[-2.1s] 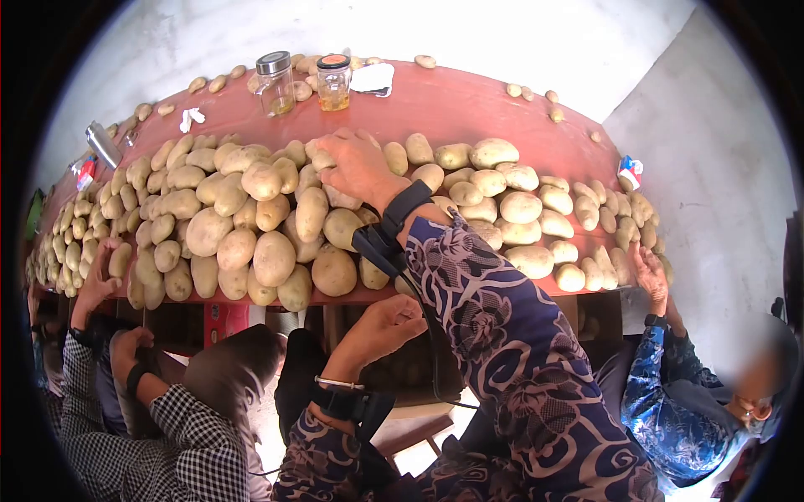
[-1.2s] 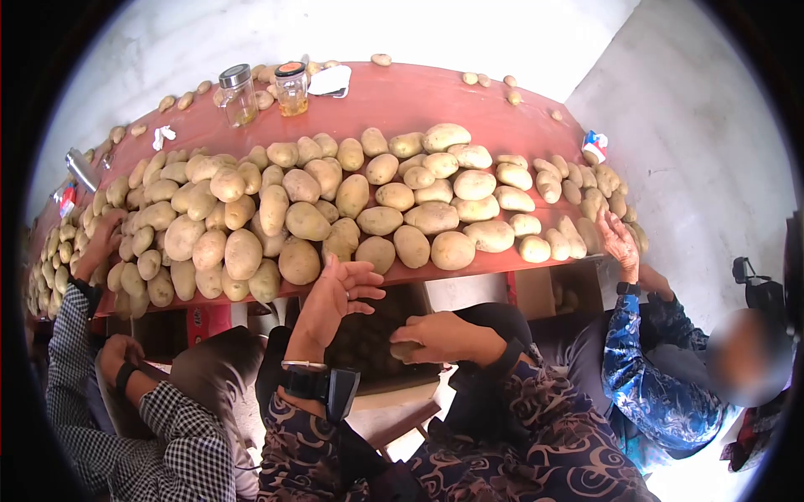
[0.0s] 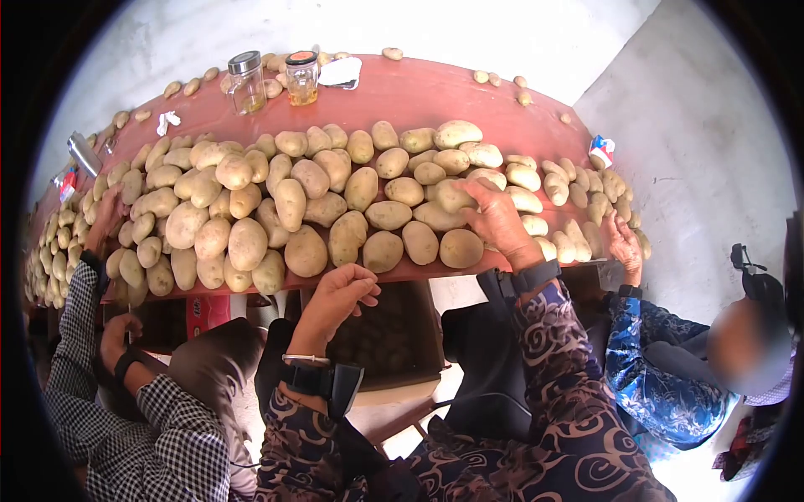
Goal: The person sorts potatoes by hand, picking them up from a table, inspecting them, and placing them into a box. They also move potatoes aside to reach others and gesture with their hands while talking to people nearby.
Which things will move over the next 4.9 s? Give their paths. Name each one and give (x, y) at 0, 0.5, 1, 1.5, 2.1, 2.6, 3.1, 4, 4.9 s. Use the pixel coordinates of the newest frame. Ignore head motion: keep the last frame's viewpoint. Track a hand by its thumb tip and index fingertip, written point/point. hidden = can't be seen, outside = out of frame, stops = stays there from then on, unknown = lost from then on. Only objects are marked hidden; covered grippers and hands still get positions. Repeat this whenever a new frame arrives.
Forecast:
tan oval potato: (310, 178) (310, 178) (305, 175) (386, 142) (399, 140) (410, 138) (410, 138) hidden hidden
long pale potato: (290, 203) (290, 203) (290, 203) (290, 203) (290, 203) (290, 203) (293, 198) (380, 139) (339, 277)
left hand: (370, 281)/(375, 282) (373, 285)/(376, 287) (371, 280)/(376, 279) (375, 281)/(378, 281) (367, 267)/(367, 252) (372, 270)/(373, 256) (372, 272)/(376, 260) (369, 275)/(373, 262) (318, 252)/(347, 235)
right hand: (466, 213)/(458, 188) (312, 199)/(316, 170) (308, 185)/(295, 165) (377, 155)/(367, 148) (388, 154)/(386, 130) (342, 190)/(315, 165) (306, 209)/(278, 198) (383, 151)/(387, 128) (312, 178)/(303, 153)

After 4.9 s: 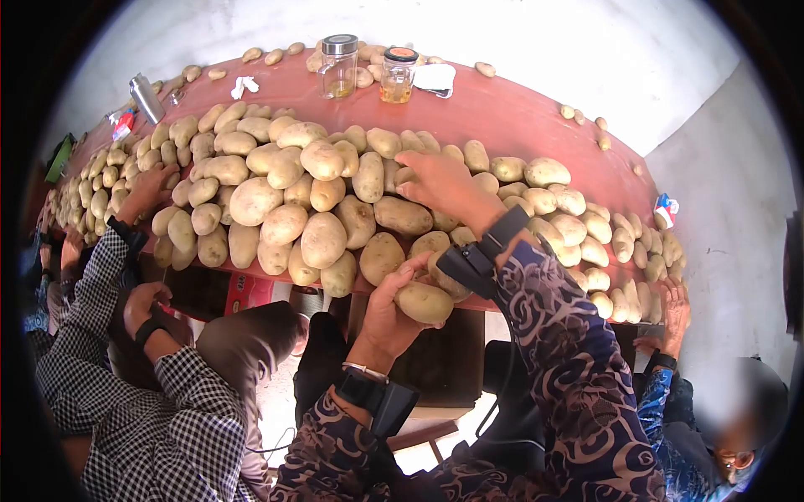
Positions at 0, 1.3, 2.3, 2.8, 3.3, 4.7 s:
greenish oval potato: (546, 233) (546, 233) (546, 233) (520, 213) hidden (557, 258)
long pale potato: (425, 302) (425, 370) hidden hidden hidden hidden
tan oval potato: (410, 179) (464, 318) hidden hidden hidden hidden
left hand: (404, 269)/(433, 256) (445, 345)/(442, 341) (440, 340)/(428, 326) (444, 338)/(432, 322) stops
right hand: (404, 186)/(400, 158) (473, 328)/(473, 301) (470, 340)/(472, 326) (519, 215)/(521, 200) (526, 172)/(532, 161) (567, 277)/(568, 254)

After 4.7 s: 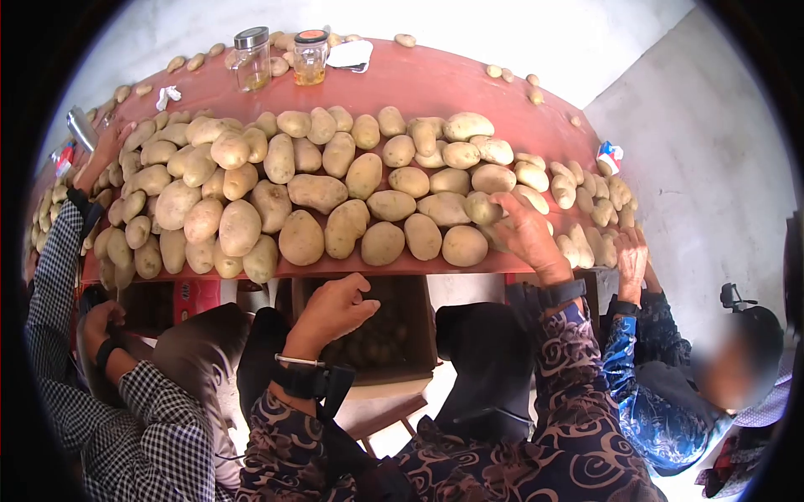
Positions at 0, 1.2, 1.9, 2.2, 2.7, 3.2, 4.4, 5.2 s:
large oval potato: (240, 227) (240, 227) (235, 235) (235, 234) (317, 224) (271, 164) (274, 258) (345, 335)
plump tan potato: (230, 149) (230, 149) (230, 149) (230, 149) (230, 149) (230, 149) (244, 140) (387, 310)
left hand: (375, 305)/(364, 293) (374, 304)/(362, 288) (370, 293)/(366, 266) (370, 292)/(368, 262) (354, 295)/(347, 291) (277, 243)/(282, 247) (234, 242)/(263, 229) (354, 301)/(358, 293)
right hand: (498, 227)/(496, 203) (405, 141)/(400, 130) (245, 247)/(231, 232) (247, 250)/(230, 236) (332, 240)/(314, 205) (254, 189)/(268, 154) (242, 172)/(239, 137) (391, 333)/(379, 311)

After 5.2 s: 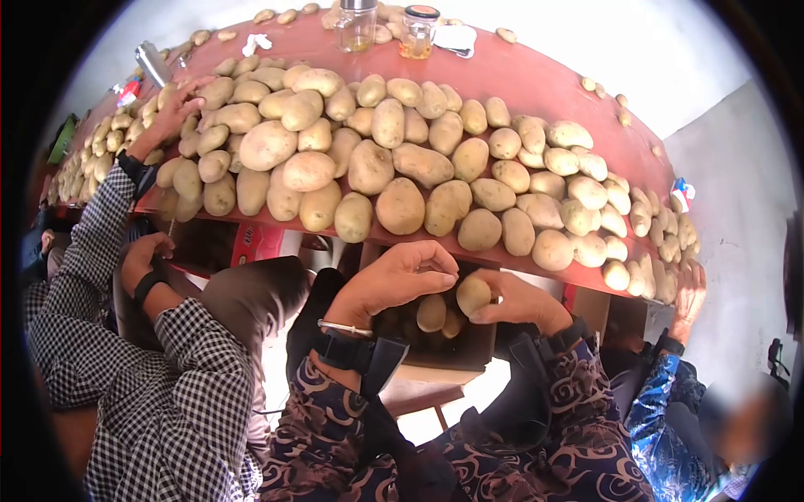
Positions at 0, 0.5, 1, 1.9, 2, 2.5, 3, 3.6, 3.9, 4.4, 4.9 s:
pinkish oval potato: (309, 171) (309, 171) (302, 192) (409, 275) (421, 295) hidden hidden hidden hidden hidden hidden
yellowish oval potato: hidden hidden hidden (454, 234) (467, 277) hidden hidden hidden hidden hidden hidden
tan oval potato: (404, 92) (404, 92) (404, 92) (404, 92) (404, 92) (404, 92) (399, 90) (434, 185) (426, 262) (431, 301) hidden
oblong tan potato: (431, 100) (431, 100) (431, 100) (431, 100) (431, 100) (431, 100) (429, 96) (449, 158) (482, 238) hidden hidden
left hand: (453, 280)/(456, 273) (276, 210)/(309, 207) (266, 208)/(292, 200) (418, 266)/(424, 249) (431, 293)/(438, 274) (445, 297)/(445, 277) (452, 297)/(448, 274) (388, 192)/(426, 193) (442, 251)/(443, 255) (455, 306)/(442, 300) (455, 290)/(443, 280)
right hand: (473, 320)/(463, 295) (390, 223)/(394, 198) (315, 195)/(312, 168) (475, 238)/(459, 210) (485, 281)/(466, 256) (454, 177)/(456, 161) (381, 106)/(406, 86) (465, 172)/(442, 148) (497, 265)/(478, 223) (471, 308)/(466, 287) (377, 95)/(382, 80)

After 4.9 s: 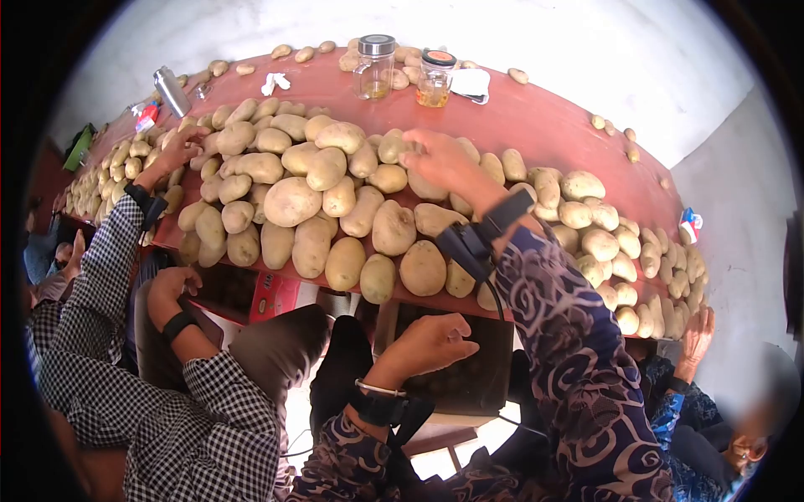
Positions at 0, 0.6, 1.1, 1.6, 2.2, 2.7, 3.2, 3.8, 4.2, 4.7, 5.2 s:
small yellowish potato: (392, 146) (427, 181) (461, 360) hidden hidden hidden hidden hidden hidden hidden hidden
smooth oval potato: (325, 168) (325, 168) (325, 168) (325, 168) (325, 168) (325, 168) (339, 196) (361, 238) (424, 380) (426, 381) hidden
oblong pale potato: (339, 137) (339, 137) (339, 137) (339, 137) (339, 137) (339, 137) (338, 131) (418, 179) (480, 351) hidden hidden
left hand: (475, 349)/(464, 338) (454, 295)/(464, 296) (476, 354)/(480, 343) (482, 352)/(486, 341) (485, 340)/(486, 337) (381, 218)/(379, 213) (352, 159)/(347, 118) (419, 203)/(422, 168) (471, 357)/(463, 331) (454, 354)/(448, 353) (352, 231)/(346, 218)
right hand: (400, 156)/(404, 138) (445, 197)/(433, 174) (549, 270)/(547, 256) (478, 329)/(480, 324) (483, 330)/(487, 328) (487, 346)/(495, 334) (484, 346)/(493, 336) (497, 331)/(493, 314) (483, 357)/(473, 334) stops

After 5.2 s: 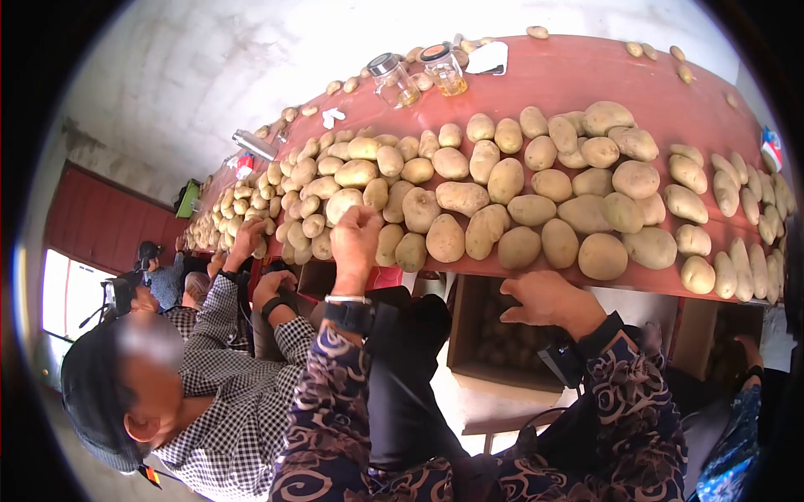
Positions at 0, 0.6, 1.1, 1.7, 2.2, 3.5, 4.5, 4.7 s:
small pale potato: (376, 195) (378, 189) (447, 292) hidden hidden hidden hidden hidden
left hand: (376, 220)/(371, 212) (383, 205)/(373, 175) (440, 309)/(442, 274) (392, 231)/(386, 221) (400, 160)/(383, 149) (472, 321)/(467, 306) (495, 373)/(489, 344) (466, 385)/(459, 357)
right hand: (507, 321)/(508, 294) (507, 324)/(511, 302) (514, 323)/(516, 297) (513, 327)/(513, 299) (518, 328)/(520, 305) (525, 324)/(525, 299) (536, 331)/(537, 304) (530, 337)/(532, 311)

